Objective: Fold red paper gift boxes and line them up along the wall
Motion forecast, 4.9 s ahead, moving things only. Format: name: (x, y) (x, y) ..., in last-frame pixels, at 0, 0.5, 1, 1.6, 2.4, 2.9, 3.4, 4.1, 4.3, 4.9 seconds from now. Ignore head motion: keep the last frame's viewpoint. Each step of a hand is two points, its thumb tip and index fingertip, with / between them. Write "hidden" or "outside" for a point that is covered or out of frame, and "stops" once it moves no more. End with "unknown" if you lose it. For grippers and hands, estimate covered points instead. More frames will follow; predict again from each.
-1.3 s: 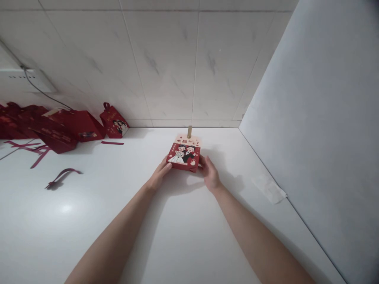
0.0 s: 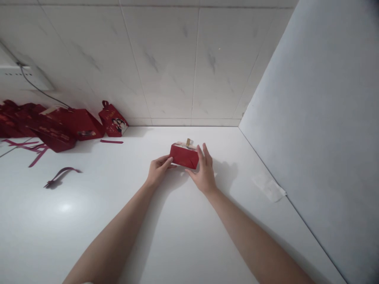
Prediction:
right hand: (188, 167)/(199, 146) (188, 169)/(184, 163) (186, 169)/(190, 153) (187, 169)/(191, 153) (193, 162)/(196, 151) (195, 161)/(191, 157) stops

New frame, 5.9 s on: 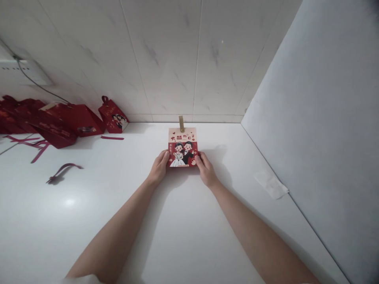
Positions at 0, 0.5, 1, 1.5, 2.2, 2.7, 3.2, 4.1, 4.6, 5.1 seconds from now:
red gift box with cream flap and gold loop: (183, 148) (185, 148) (185, 148) (185, 148) (185, 147) (185, 147) (185, 147) (185, 147) (189, 145) (194, 160)
left hand: (170, 152)/(175, 151) (171, 152)/(174, 155) (171, 152)/(175, 154) (171, 152)/(174, 156) (171, 152)/(173, 157) (171, 151)/(173, 157) (171, 152)/(173, 157) (170, 151)/(173, 156) (172, 157)/(171, 144) (188, 178)/(187, 151)

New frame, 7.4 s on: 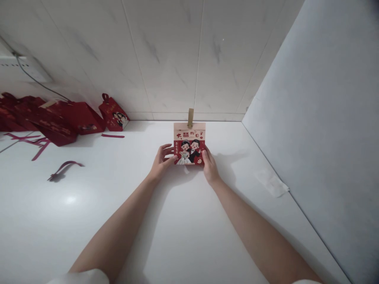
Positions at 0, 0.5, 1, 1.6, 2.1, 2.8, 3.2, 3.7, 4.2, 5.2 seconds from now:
red gift box with cream flap and gold loop: (189, 145) (184, 153) (179, 150) (177, 153) (179, 156) (179, 156) (179, 156) (181, 156) (184, 154) (180, 148)
left hand: (176, 156)/(173, 146) (172, 151)/(176, 148) (173, 152)/(162, 138) (162, 147)/(170, 144) (164, 147)/(174, 149) (164, 147)/(174, 149) (164, 147)/(174, 149) (165, 148)/(166, 143) (173, 152)/(171, 155) (167, 148)/(173, 148)
right hand: (205, 150)/(200, 143) (196, 155)/(196, 148) (195, 155)/(190, 150) (198, 154)/(196, 148) (192, 158)/(190, 157) (192, 159)/(190, 157) (192, 160)/(189, 158) (195, 157)/(192, 165) (203, 151)/(194, 156) (196, 155)/(191, 149)

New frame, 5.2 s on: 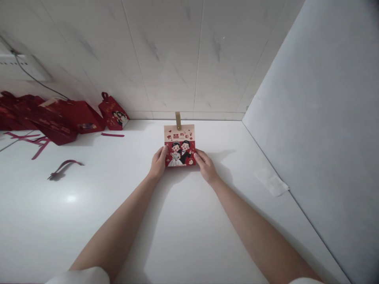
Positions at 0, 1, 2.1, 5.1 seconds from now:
red gift box with cream flap and gold loop: (180, 147) (180, 147) (173, 162) hidden
left hand: (167, 147)/(173, 148) (167, 147)/(173, 148) (149, 142)/(160, 146) unknown
right hand: (196, 154)/(191, 148) (196, 154)/(191, 149) (203, 151)/(199, 157) (192, 158)/(190, 164)

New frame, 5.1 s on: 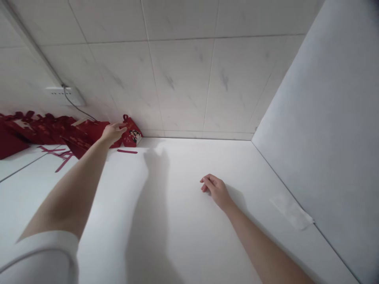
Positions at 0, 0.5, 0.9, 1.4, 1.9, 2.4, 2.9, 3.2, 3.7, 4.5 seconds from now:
red gift box with couple picture and red loop: hidden hidden (197, 213) (201, 228) (198, 224) (200, 221) (201, 222) (201, 221) (202, 222) (205, 230)
right hand: (206, 178)/(203, 184) (207, 176)/(204, 179) (197, 194)/(198, 172) (214, 195)/(210, 203) (214, 198)/(212, 204) (209, 200)/(207, 202) (210, 197)/(208, 205) (208, 206)/(209, 203) (206, 198)/(206, 201) (213, 204)/(214, 209)

